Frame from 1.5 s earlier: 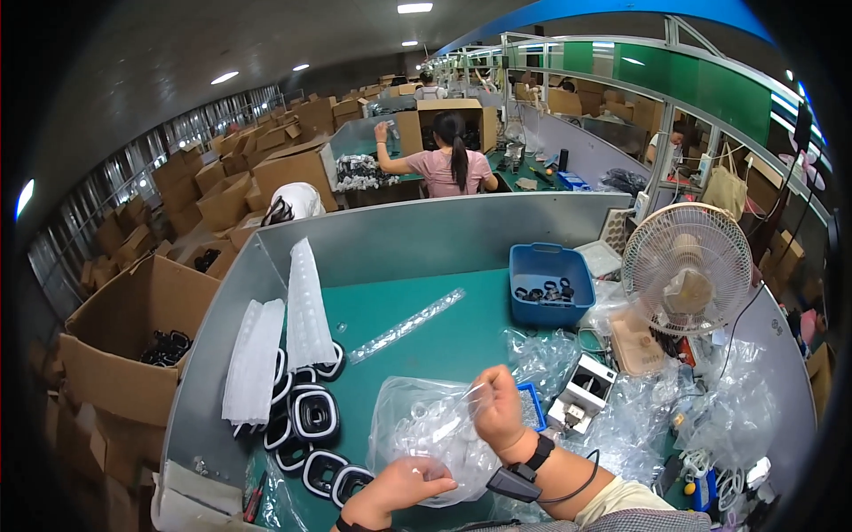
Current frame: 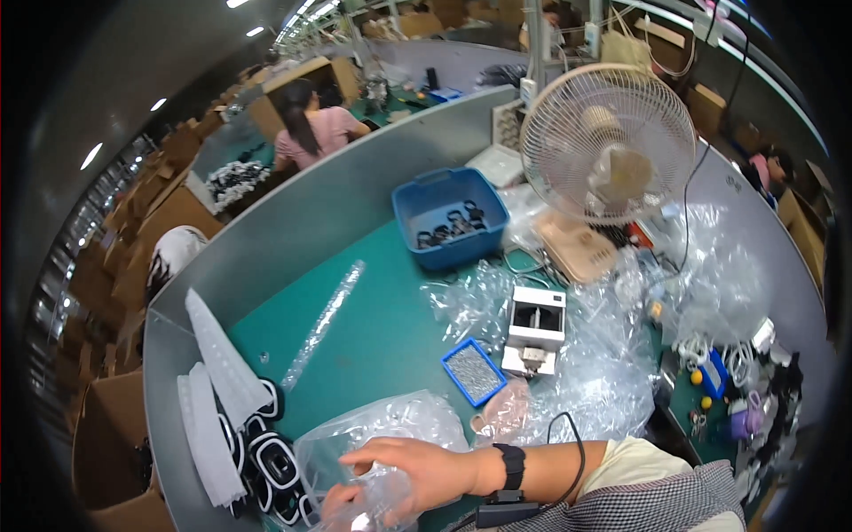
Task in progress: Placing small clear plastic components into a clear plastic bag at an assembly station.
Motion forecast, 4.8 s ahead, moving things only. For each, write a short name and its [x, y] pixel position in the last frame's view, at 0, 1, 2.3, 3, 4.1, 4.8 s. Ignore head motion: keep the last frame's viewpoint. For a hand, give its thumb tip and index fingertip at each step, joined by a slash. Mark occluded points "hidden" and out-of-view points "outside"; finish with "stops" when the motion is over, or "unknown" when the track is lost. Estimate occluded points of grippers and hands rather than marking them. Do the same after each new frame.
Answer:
clear plastic film piece: [377, 495] [401, 502] [425, 436] [437, 447] [497, 446] [598, 418]
left hand: [367, 494]/[360, 489] [376, 493]/[371, 490] [372, 495]/[370, 489] [362, 502]/[357, 494] [352, 502]/[338, 494] [317, 520]/[314, 511]
right hand: [391, 513]/[346, 454] [387, 474]/[382, 469] [397, 439]/[394, 434] [405, 456]/[395, 449] [438, 466]/[427, 457] [630, 394]/[626, 398]

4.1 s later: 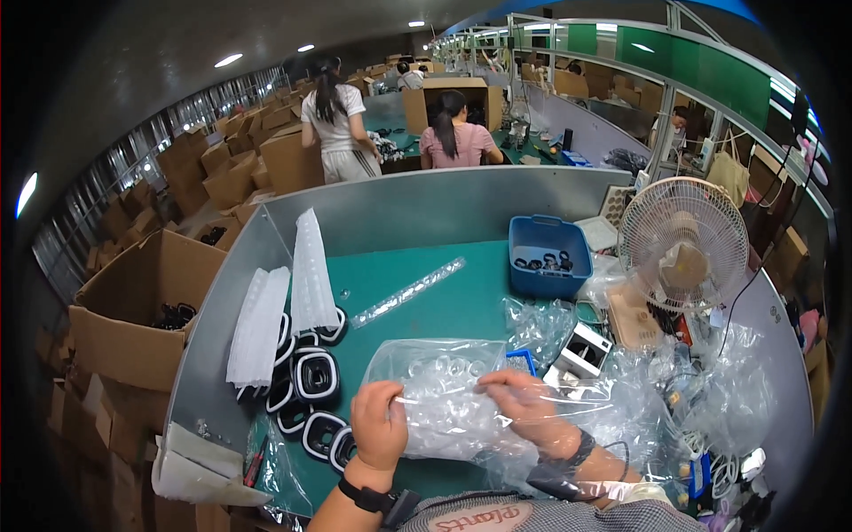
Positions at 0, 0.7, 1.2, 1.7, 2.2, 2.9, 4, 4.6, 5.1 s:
clear plastic film piece: [519, 419] [586, 470] [607, 432] [586, 438] hidden hidden hidden hidden hidden
left hand: [401, 400]/[397, 386] [347, 414]/[349, 405] [361, 422]/[362, 418] [351, 375]/[351, 372] [367, 318]/[360, 315] [353, 298]/[348, 294] [408, 389]/[412, 372] [387, 308]/[379, 302] [392, 327]/[385, 317]
right hand: [492, 386]/[485, 380] [623, 458]/[618, 460] [659, 410]/[660, 402] [635, 426]/[648, 412] [616, 438]/[631, 425] [606, 471]/[621, 457] [594, 447]/[607, 434] [623, 442]/[624, 441] [614, 409]/[612, 409]

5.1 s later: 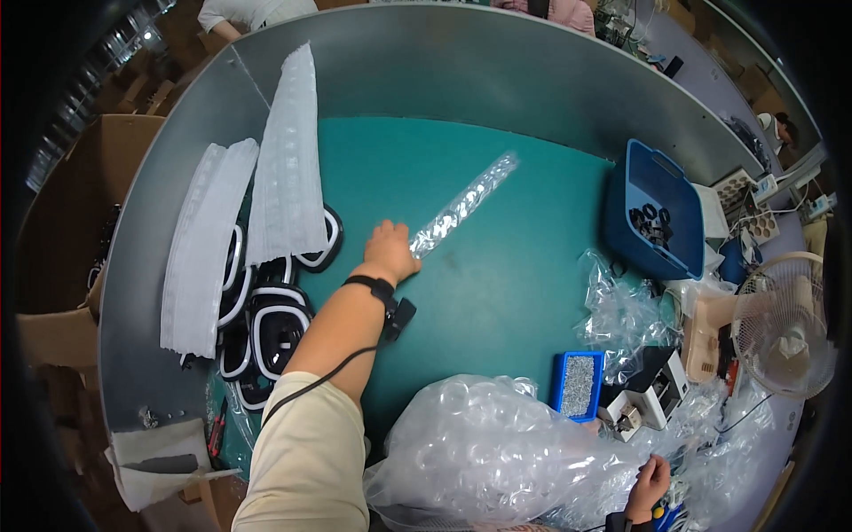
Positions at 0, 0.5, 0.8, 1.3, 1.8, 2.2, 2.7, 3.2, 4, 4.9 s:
long clear film strip of components: [462, 206] [539, 174] [543, 514] [644, 512] [650, 526] [656, 523] [659, 516] outside [756, 484] [651, 502]
left hand: [411, 256]/[401, 237] [345, 321]/[317, 298] outside outside outside outside outside outside unknown
right hand: [650, 463]/[648, 460] [663, 488]/[667, 479] unknown

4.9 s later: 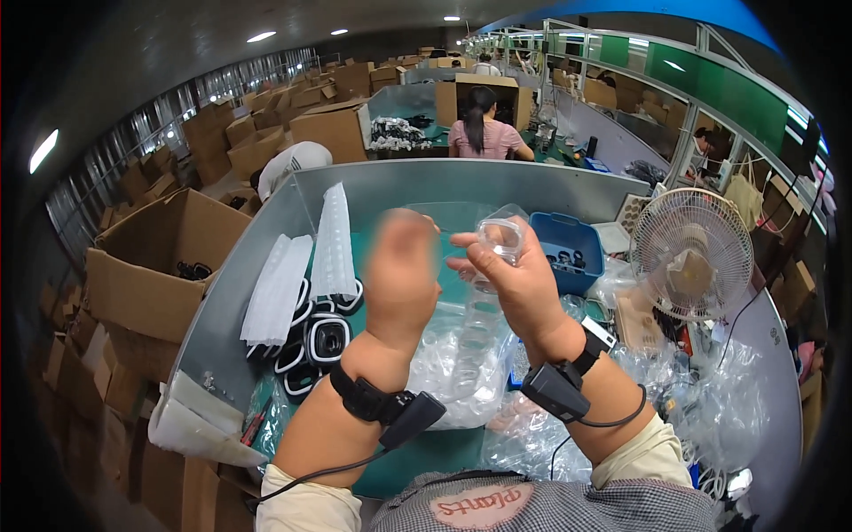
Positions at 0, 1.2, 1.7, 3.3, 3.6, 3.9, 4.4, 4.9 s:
long clear film strip of components: [486, 273] [475, 291] [471, 306] [457, 311] [464, 299] [463, 315] [467, 282] [462, 267]
left hand: [427, 219]/[435, 235] [404, 248]/[416, 260] [426, 261]/[436, 274] [437, 251]/[446, 266] [414, 229]/[427, 241] [447, 321]/[443, 274] [440, 321]/[437, 323] [428, 348]/[429, 347]
right hand: [475, 244]/[483, 230] [480, 273]/[480, 273] [482, 301]/[483, 303] [446, 364]/[437, 344] [468, 324]/[474, 325] [490, 295]/[489, 300] [498, 285]/[503, 293] [521, 279]/[521, 288]

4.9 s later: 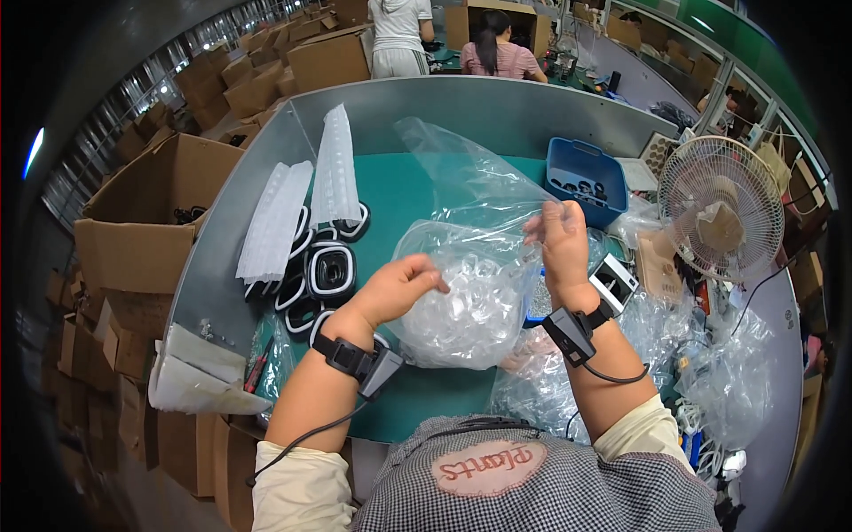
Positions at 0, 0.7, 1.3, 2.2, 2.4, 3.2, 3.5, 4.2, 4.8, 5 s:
long clear film strip of components: [479, 186] [465, 207] [529, 239] [579, 403] [577, 403] hidden hidden hidden hidden hidden
heap of clear film scraps: [572, 372] [572, 372] [572, 372] [572, 372] [643, 353] [696, 342] [650, 357] [696, 343] [604, 389] [585, 390]
left hand: [439, 278]/[440, 277] [425, 286]/[415, 285] [433, 301]/[422, 290] [514, 399]/[517, 381] [518, 396]/[512, 371] [512, 387]/[500, 375] [502, 389]/[492, 378] [501, 390]/[491, 380] [511, 409]/[498, 402] [513, 410]/[506, 408]
right hand: [548, 203]/[547, 213] [524, 225]/[528, 234] [583, 224]/[582, 228] [636, 398]/[661, 398] [617, 408]/[651, 398] [675, 393]/[676, 386] [621, 376]/[641, 370] [653, 416]/[659, 406] [585, 426]/[597, 407] [574, 424]/[577, 406]

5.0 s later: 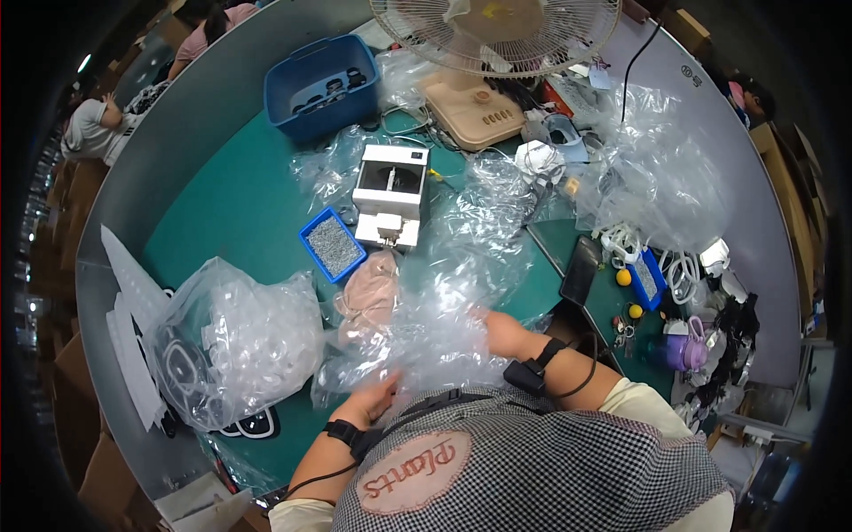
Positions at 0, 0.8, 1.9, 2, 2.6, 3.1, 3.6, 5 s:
heap of clear film scraps: [419, 339] [398, 340] [394, 345] [392, 345] [400, 331] [397, 332] [390, 342] [376, 366]
large clear bag stuffed with film: [659, 180] [659, 180] [691, 184] [700, 181] [731, 239] [693, 247] [685, 248] [685, 248]
crumpled clear film piece: [486, 206] [486, 206] [486, 206] [486, 206] [486, 206] [486, 206] [488, 202] [394, 320]
left hand: [395, 372]/[396, 365] [382, 367]/[389, 356] [356, 395]/[365, 372] [356, 390]/[369, 365] [359, 380]/[372, 355] [357, 399]/[373, 361] [356, 409]/[375, 374] [360, 429]/[356, 396]
right hand: [471, 345]/[467, 319] [565, 210]/[588, 203] [657, 204]/[670, 193] [710, 218]/[724, 209] [753, 280]/[769, 277] [655, 270]/[661, 269] [509, 217]/[546, 180] [414, 375]/[397, 356]

